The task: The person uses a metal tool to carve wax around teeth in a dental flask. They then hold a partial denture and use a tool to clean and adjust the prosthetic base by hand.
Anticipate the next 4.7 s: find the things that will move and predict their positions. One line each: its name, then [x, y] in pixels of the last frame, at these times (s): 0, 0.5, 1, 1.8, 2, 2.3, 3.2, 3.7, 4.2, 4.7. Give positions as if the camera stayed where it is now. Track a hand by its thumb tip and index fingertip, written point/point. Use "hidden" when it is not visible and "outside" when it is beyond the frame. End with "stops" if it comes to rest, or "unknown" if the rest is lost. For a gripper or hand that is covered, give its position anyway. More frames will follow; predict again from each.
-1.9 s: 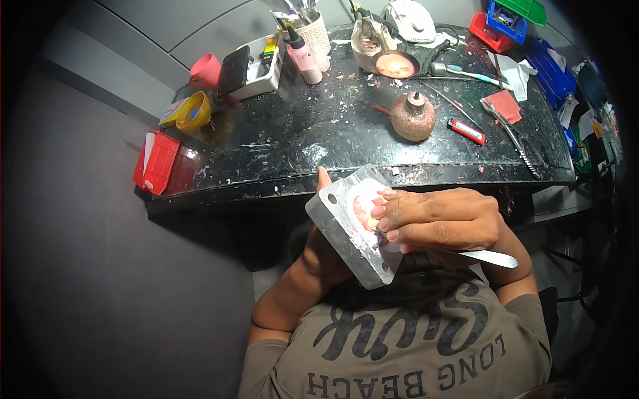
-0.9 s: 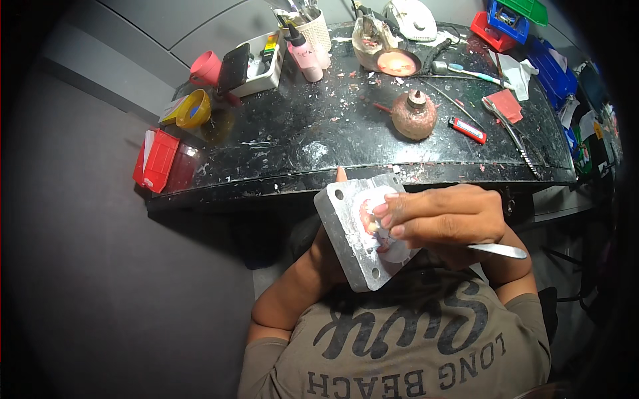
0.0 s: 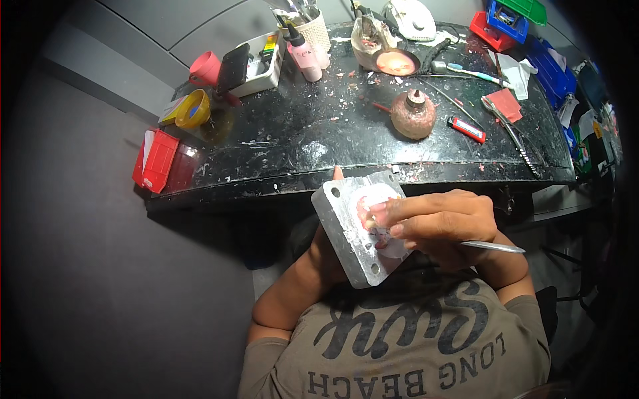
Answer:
metal wax carving tool: [463, 243] [460, 256] [481, 236] [459, 256] [456, 258] [450, 261] [450, 257] [477, 237] [455, 253] [440, 263]
left hand: [323, 168]/[396, 187] [325, 168]/[396, 195] [319, 165]/[389, 180] [310, 168]/[376, 178] [310, 167]/[377, 183] [314, 168]/[375, 178] [323, 165]/[379, 181] [325, 166]/[382, 184] [324, 167]/[383, 178] [323, 171]/[390, 181]
right hand: [402, 239]/[397, 230] [402, 249]/[392, 238] [411, 231]/[408, 220] [404, 255]/[399, 248] [404, 259]/[401, 243] [406, 257]/[399, 237] [407, 255]/[402, 236] [409, 234]/[411, 223] [398, 248]/[390, 236] [388, 256]/[380, 247]

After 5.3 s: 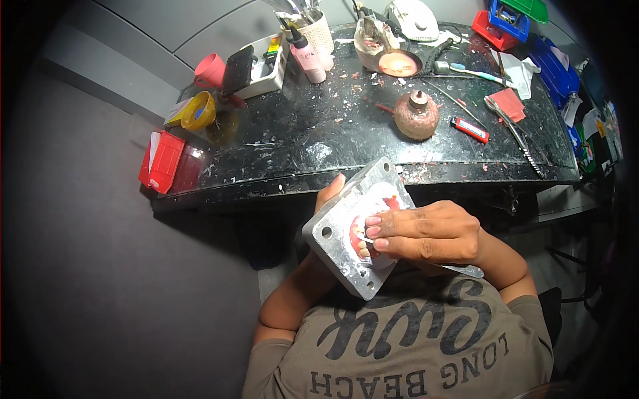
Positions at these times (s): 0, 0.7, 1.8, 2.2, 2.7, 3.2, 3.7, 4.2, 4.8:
metal dental flask with wax dentures: [358, 227] [361, 232] [359, 221] [359, 224] [361, 229] [358, 226] [343, 230] [350, 222] [349, 222]
metal wax carving tool: [439, 264] [457, 241] [444, 278] [442, 281] [456, 259] [480, 208] [470, 202] [460, 212] [461, 213]
left hand: [330, 169]/[390, 181] [333, 176]/[391, 177] [318, 173]/[380, 182] [324, 173]/[382, 183] [330, 173]/[387, 177] [325, 171]/[386, 174] [298, 171]/[381, 173] [294, 178]/[369, 172] [289, 202]/[340, 165]
right hand: [394, 249]/[379, 238] [412, 239]/[411, 223] [395, 260]/[381, 241] [395, 256]/[382, 239] [402, 224]/[393, 209] [434, 189]/[428, 173] [426, 187]/[424, 170] [417, 201]/[417, 182] unknown

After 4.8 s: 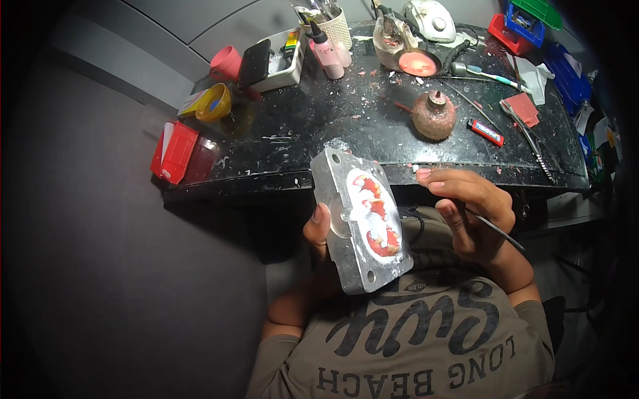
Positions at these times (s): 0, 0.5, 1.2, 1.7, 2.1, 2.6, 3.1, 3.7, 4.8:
metal dental flask with wax dentures: [364, 219] [360, 220] [352, 226] [351, 222] [351, 222] [351, 225] [351, 235] [356, 238] [355, 246]
metal wax carving tool: [477, 214] [477, 215] [479, 220] [478, 222] [476, 224] [476, 229] [474, 242] [471, 258] [486, 239]
left hand: [307, 196]/[357, 162] [290, 186]/[363, 157] [296, 170]/[371, 160] [324, 171]/[398, 167] [321, 164]/[398, 167] [327, 163]/[398, 167] [314, 172]/[400, 180] [323, 171]/[399, 185] [338, 185]/[418, 220]

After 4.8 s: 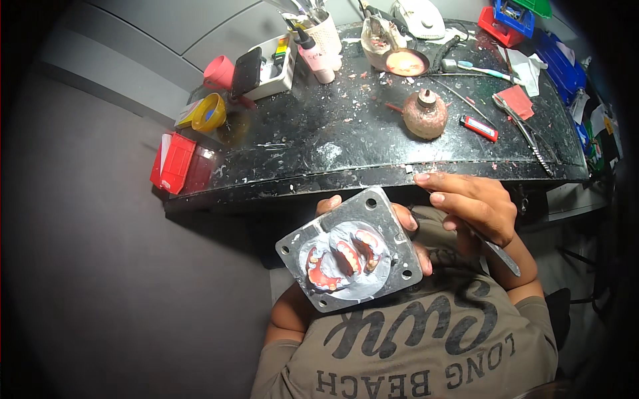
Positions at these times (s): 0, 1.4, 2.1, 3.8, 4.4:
metal dental flask with wax dentures: [348, 249] [370, 237] [368, 234] [370, 235] [368, 242]
metal wax carving tool: [479, 237] [456, 256] [452, 256] [457, 250] [459, 257]
left hand: [330, 190]/[411, 221] [391, 278]/[357, 183] [391, 285]/[354, 188] [388, 293]/[358, 188] [379, 292]/[359, 190]
right hand: [437, 224]/[432, 194] [411, 262]/[403, 248] [409, 252]/[398, 240] [408, 235]/[404, 220] [410, 256]/[403, 245]

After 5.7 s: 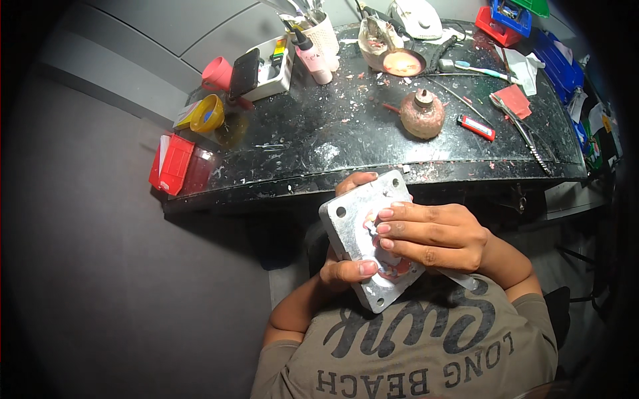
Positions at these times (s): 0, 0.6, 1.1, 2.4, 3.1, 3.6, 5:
metal dental flask with wax dentures: [371, 240] [369, 235] [371, 234] [373, 241] [378, 238] [378, 239] [370, 255]
metal wax carving tool: [445, 272] [448, 271] [456, 266] [438, 257] [453, 247] [440, 247] [503, 180]
left hand: [368, 263]/[371, 170] [378, 260]/[363, 166] [382, 255]/[365, 166] [353, 241]/[380, 175] [348, 233]/[386, 178] [359, 238]/[380, 174] [352, 312]/[388, 195]
right hand: [406, 255]/[389, 237] [404, 251]/[392, 232] [408, 241]/[396, 226] [401, 244]/[387, 224] [403, 233]/[395, 221] [394, 231]/[389, 223] [500, 179]/[478, 156]

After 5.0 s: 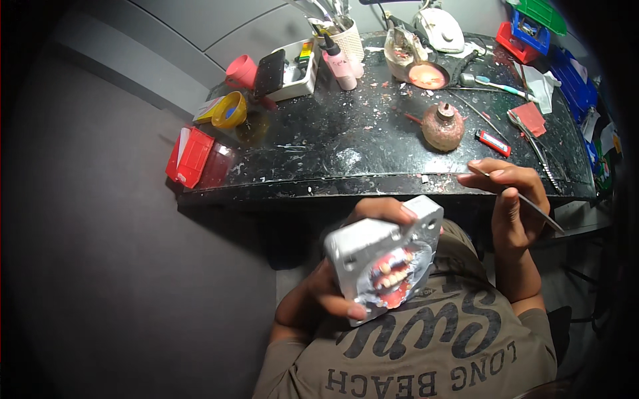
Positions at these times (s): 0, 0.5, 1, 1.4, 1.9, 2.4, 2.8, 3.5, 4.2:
metal dental flask with wax dentures: [385, 261] [380, 264] [333, 259] [303, 203] [303, 169] [337, 147] stops
metal wax carving tool: [517, 196] [528, 188] [534, 173] [513, 134] [509, 132] [508, 141] stops
small pink wax strip: hidden hidden hidden hidden hidden hidden hidden [535, 111] [460, 176]
left hand: [367, 315]/[408, 204] [377, 329]/[427, 233] [331, 333]/[333, 175] [295, 220]/[263, 149] [297, 170]/[255, 146] [321, 151]/[291, 120] [300, 149]/[292, 118] [289, 154]/[273, 131] [445, 177]/[452, 170]
right hand: [514, 195]/[494, 171] [522, 182]/[501, 161] [531, 166]/[506, 153] [512, 146]/[522, 170] [503, 146]/[521, 163] [532, 134]/[545, 142] [535, 135]/[528, 116] [549, 119]/[550, 116] [476, 176]/[478, 170]

